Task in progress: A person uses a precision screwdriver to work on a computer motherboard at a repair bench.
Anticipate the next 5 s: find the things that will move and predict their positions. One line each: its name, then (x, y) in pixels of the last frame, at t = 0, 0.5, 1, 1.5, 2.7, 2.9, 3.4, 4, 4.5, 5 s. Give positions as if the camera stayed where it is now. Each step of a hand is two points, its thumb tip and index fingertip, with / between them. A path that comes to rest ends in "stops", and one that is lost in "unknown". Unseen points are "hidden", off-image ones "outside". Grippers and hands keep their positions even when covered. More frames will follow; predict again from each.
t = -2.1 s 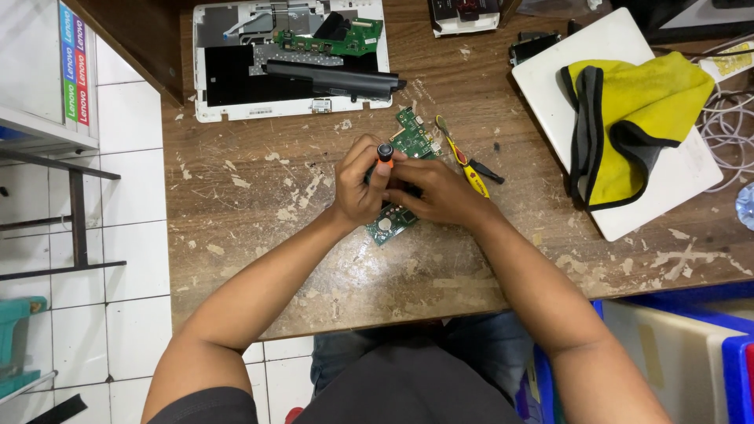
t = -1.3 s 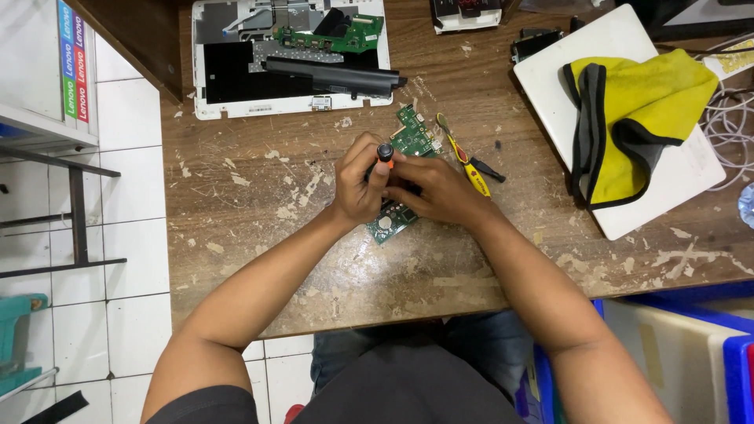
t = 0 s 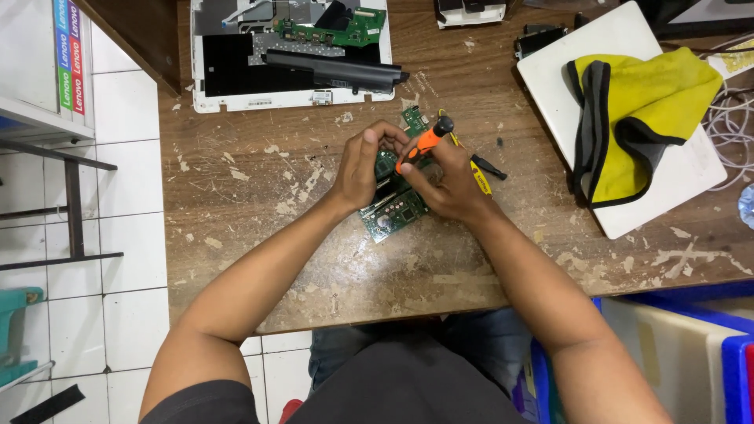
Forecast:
orange and black precision screwdriver: (421, 145) (407, 159) (400, 166) (393, 175) (378, 189) (370, 188) (374, 193) (376, 208) (367, 207) (362, 196)
left hand: (367, 130)/(407, 143) (372, 134)/(411, 146) (372, 134)/(412, 147) (368, 135)/(410, 150) (354, 135)/(399, 147) (347, 134)/(388, 150) (354, 155)/(381, 162) (377, 215)/(390, 201) (363, 206)/(373, 194) (360, 198)/(368, 182)
right hand: (404, 164)/(405, 152) (393, 179)/(399, 175) (385, 188)/(404, 184) (382, 197)/(397, 189) (378, 202)/(374, 194) (372, 203)/(377, 196) (369, 208)/(365, 198) (396, 229)/(401, 211) (572, 402)/(577, 399) (574, 407)/(577, 398)

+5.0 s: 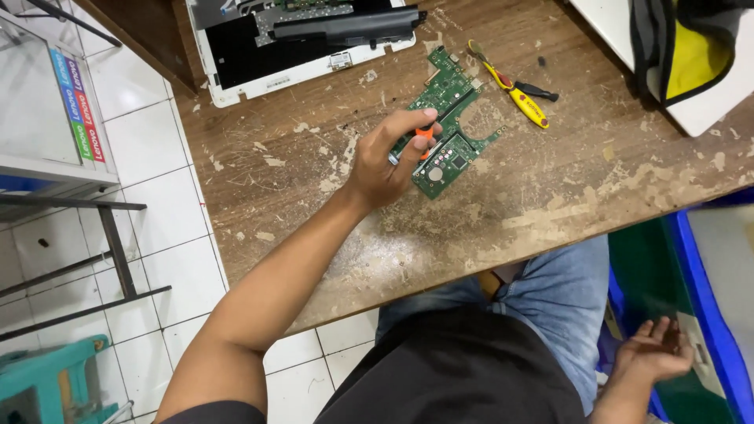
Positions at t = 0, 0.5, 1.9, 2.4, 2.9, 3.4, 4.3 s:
orange and black precision screwdriver: (424, 135) (425, 139) (426, 145) (422, 134) (429, 130) (441, 137) (437, 126)
left hand: (422, 139)/(428, 117) (423, 144)/(431, 121) (424, 146)/(429, 121) (418, 139)/(426, 110) (417, 137)/(440, 106) (427, 154)/(452, 117) (452, 130)/(452, 111)
right hand: (686, 338)/(685, 329) (698, 353)/(687, 345) unknown

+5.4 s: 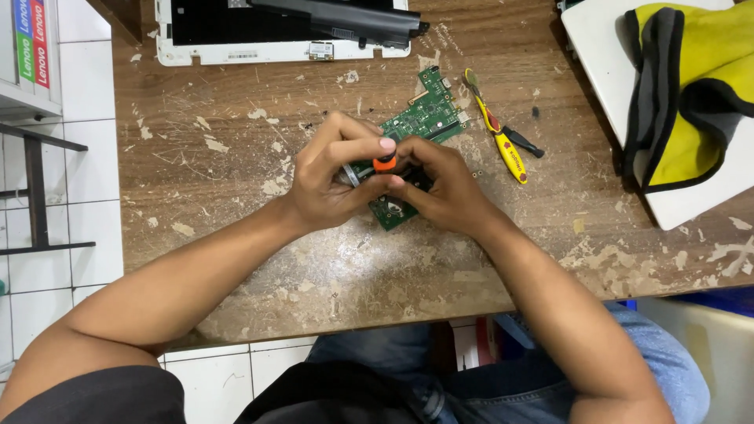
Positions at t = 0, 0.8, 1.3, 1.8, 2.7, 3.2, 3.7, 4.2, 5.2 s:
orange and black precision screwdriver: (384, 164) (388, 155) (386, 157) (385, 162) (396, 163) (399, 158) (401, 159) (393, 159) (387, 168)
left hand: (395, 179)/(389, 144) (390, 171)/(394, 141) (385, 167)/(395, 140) (391, 179)/(389, 144) (398, 181)/(409, 145) (402, 181)/(410, 140) (409, 182)/(417, 137) (397, 173)/(403, 143) (397, 178)/(391, 155)

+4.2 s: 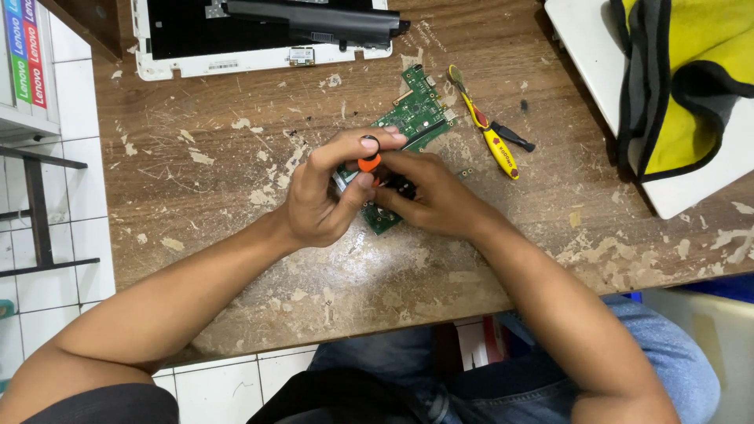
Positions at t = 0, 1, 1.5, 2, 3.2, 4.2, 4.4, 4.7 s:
left hand: (375, 177)/(379, 146) (378, 182)/(369, 160) (378, 182)/(376, 163) (377, 191)/(364, 164) (377, 186)/(367, 166) (380, 185)/(380, 163) (383, 187)/(373, 166) (375, 187)/(379, 163)

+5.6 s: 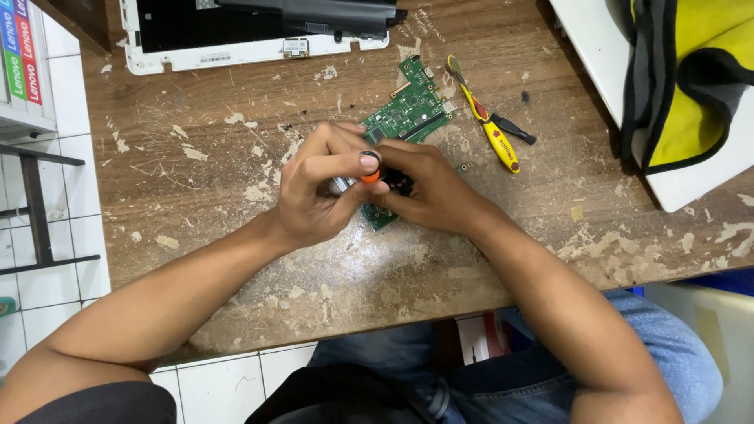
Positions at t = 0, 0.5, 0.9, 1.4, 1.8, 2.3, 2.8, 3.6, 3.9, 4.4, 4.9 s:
orange and black precision screwdriver: (370, 175) (364, 168) (361, 172) (356, 166) (360, 169) stops
left hand: (380, 186)/(373, 164) (372, 180)/(376, 153) (379, 181)/(362, 156) (367, 177)/(361, 149) (376, 180)/(361, 156) (377, 181)/(370, 156) (370, 188)/(364, 161) (376, 183)/(368, 159) (381, 186)/(367, 162) (365, 182)/(366, 155) (379, 182)/(369, 163)
right hand: (362, 187)/(365, 182) (352, 189)/(354, 178) (354, 185)/(361, 182) (355, 190)/(352, 178) (354, 188)/(358, 181) (357, 188)/(356, 177) (358, 187)/(363, 181) (368, 190)/(345, 179) (359, 195)/(359, 182) (371, 186)/(349, 178) (361, 193)/(354, 185)

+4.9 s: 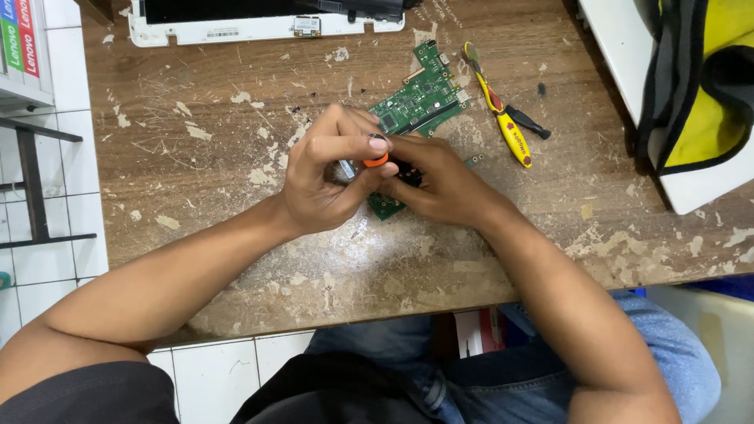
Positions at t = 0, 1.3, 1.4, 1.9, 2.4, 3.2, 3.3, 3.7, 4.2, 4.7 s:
orange and black precision screwdriver: (376, 159) (375, 150) (372, 149) (371, 156) (371, 154) (370, 152) (369, 153) (376, 154) (372, 148) (364, 141)
left hand: (391, 169)/(382, 148) (380, 166)/(375, 137) (379, 165)/(373, 136) (389, 169)/(374, 145) (384, 166)/(373, 141) (388, 164)/(371, 137) (388, 165)/(370, 139) (381, 168)/(376, 141) (382, 161)/(372, 134) (375, 152)/(359, 124)

